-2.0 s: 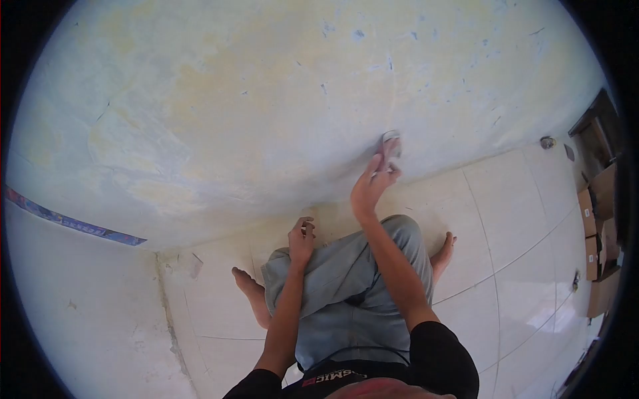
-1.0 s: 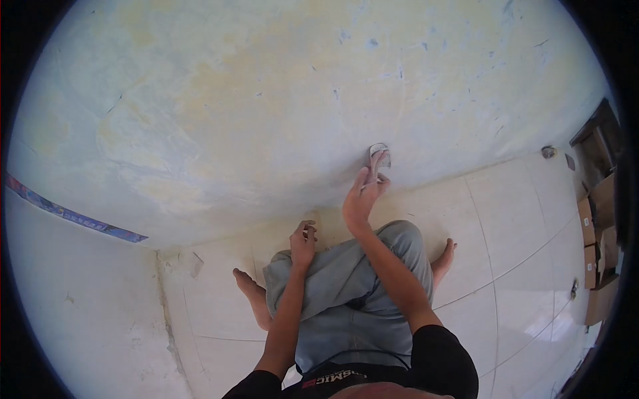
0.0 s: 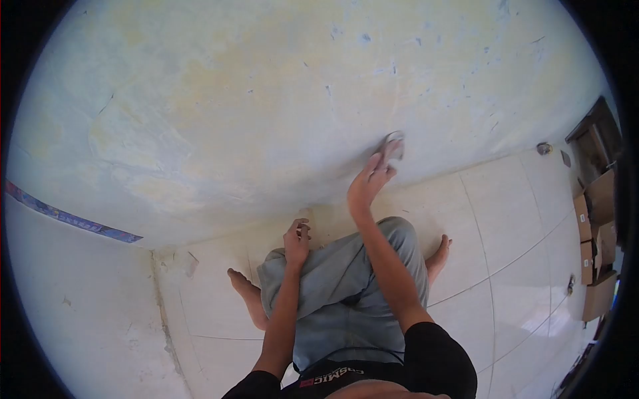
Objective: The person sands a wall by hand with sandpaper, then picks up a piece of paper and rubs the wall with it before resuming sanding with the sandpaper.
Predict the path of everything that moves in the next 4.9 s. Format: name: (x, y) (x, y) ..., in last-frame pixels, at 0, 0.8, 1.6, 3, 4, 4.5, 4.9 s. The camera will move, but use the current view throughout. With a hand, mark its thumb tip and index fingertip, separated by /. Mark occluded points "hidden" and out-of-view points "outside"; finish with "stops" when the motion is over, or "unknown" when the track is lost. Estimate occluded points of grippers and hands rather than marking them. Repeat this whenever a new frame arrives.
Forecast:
sandpaper sheet with white printed backing: (393, 146) (413, 138) (413, 133) (402, 132) (422, 128) (399, 133) (405, 135)
right hand: (375, 155)/(393, 142) (387, 148)/(404, 133) (387, 142)/(405, 128) (385, 141)/(403, 123) (395, 137)/(418, 121) (384, 145)/(403, 127) (387, 142)/(407, 125)

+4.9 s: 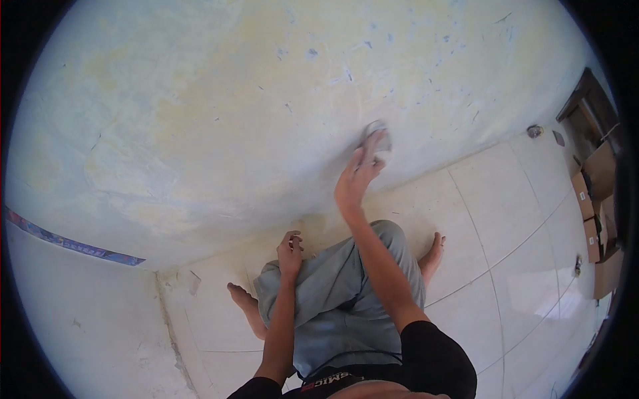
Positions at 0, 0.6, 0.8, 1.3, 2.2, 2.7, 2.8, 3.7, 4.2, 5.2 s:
sandpaper sheet with white printed backing: (377, 139) (367, 145) (362, 144) (356, 149) (329, 165) (334, 161) (349, 150) (332, 170) (332, 174) (304, 221)
left hand: (297, 236)/(300, 231) (296, 236)/(300, 230) (297, 236)/(301, 230) (296, 237)/(299, 232) (295, 234)/(299, 230) (296, 235)/(299, 230) (296, 236)/(300, 231) (296, 234)/(300, 230) (294, 236)/(298, 231) (290, 240)/(282, 225)
right hand: (360, 148)/(379, 128) (354, 152)/(372, 133) (349, 152)/(367, 133) (339, 156)/(360, 137) (318, 177)/(329, 153) (325, 170)/(341, 145) (324, 175)/(340, 151) (325, 177)/(338, 157) (321, 179)/(334, 158) (298, 216)/(298, 207)

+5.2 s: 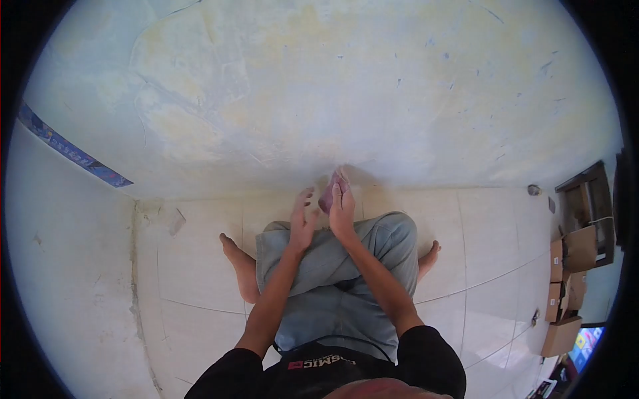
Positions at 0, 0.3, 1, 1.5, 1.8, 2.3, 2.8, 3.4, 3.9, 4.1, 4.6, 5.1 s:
sandpaper sheet with white printed backing: (334, 190) (321, 193) (322, 190) (317, 192) (262, 179) (276, 157) (248, 139) (268, 154) (273, 162) (259, 143) stops
left hand: (313, 204)/(308, 187) (318, 205)/(315, 190) (300, 200)/(292, 189) (315, 211)/(312, 184) (279, 191)/(261, 166) (289, 161)/(268, 144) (268, 146)/(248, 130) (275, 157)/(254, 145) (281, 169)/(262, 151) (272, 156)/(249, 136) (270, 156)/(250, 137) (266, 154)/(245, 136)
right hand: (333, 182)/(331, 174) (319, 190)/(322, 180) (330, 189)/(331, 195) (325, 189)/(320, 191) (323, 185)/(318, 185) (325, 183)/(320, 182) (328, 184)/(324, 183) stops

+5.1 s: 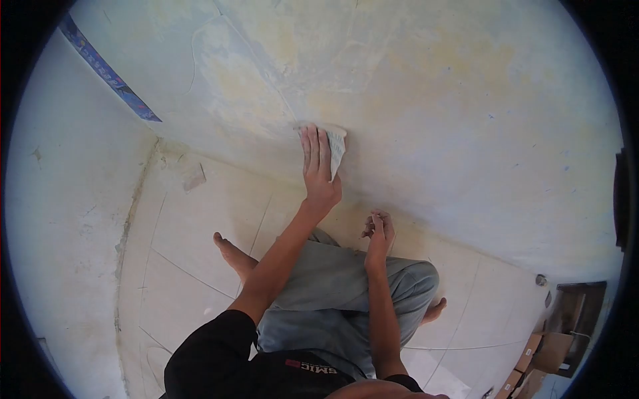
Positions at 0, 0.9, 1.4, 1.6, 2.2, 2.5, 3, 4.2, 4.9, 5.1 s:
sandpaper sheet with white printed backing: (329, 146) (331, 146) (337, 160) (340, 166) (344, 161) (342, 172) (345, 171) (334, 140) (332, 165) (328, 138)

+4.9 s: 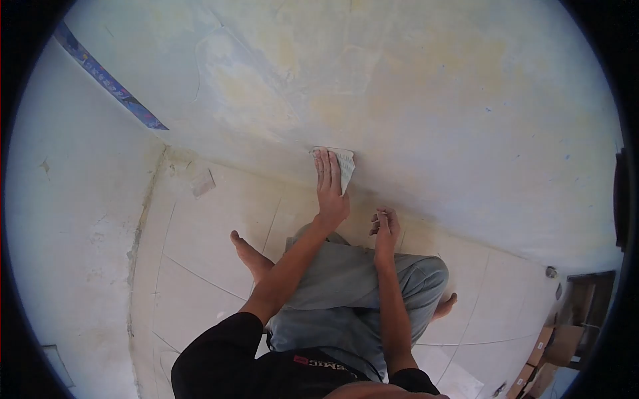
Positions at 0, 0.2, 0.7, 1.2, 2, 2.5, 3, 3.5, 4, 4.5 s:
sandpaper sheet with white printed backing: (337, 166) (332, 139) (333, 127) (328, 128) (335, 150) (339, 151) (338, 143) (337, 145) (337, 136) (340, 142)
left hand: (343, 177)/(329, 146) (339, 155)/(320, 126) (341, 146)/(321, 116) (337, 151)/(316, 116) (333, 166)/(324, 128) (334, 168)/(328, 131) (335, 168)/(329, 129) (337, 168)/(329, 130) (333, 162)/(327, 120) (334, 166)/(330, 124)

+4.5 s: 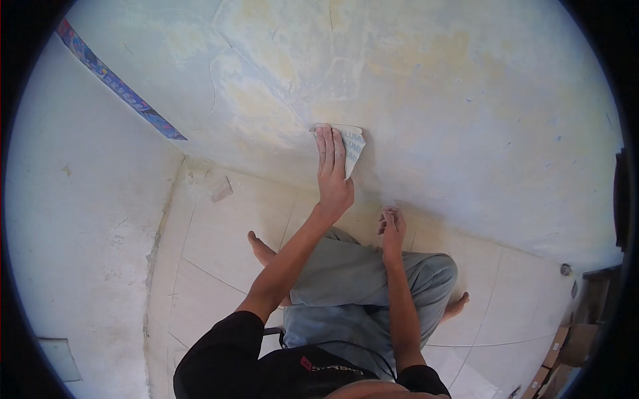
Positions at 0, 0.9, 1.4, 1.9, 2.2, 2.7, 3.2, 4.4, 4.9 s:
sandpaper sheet with white printed backing: (344, 145) (338, 145) (335, 145) (340, 163) (339, 168) (341, 160) hidden (341, 169) (345, 170)

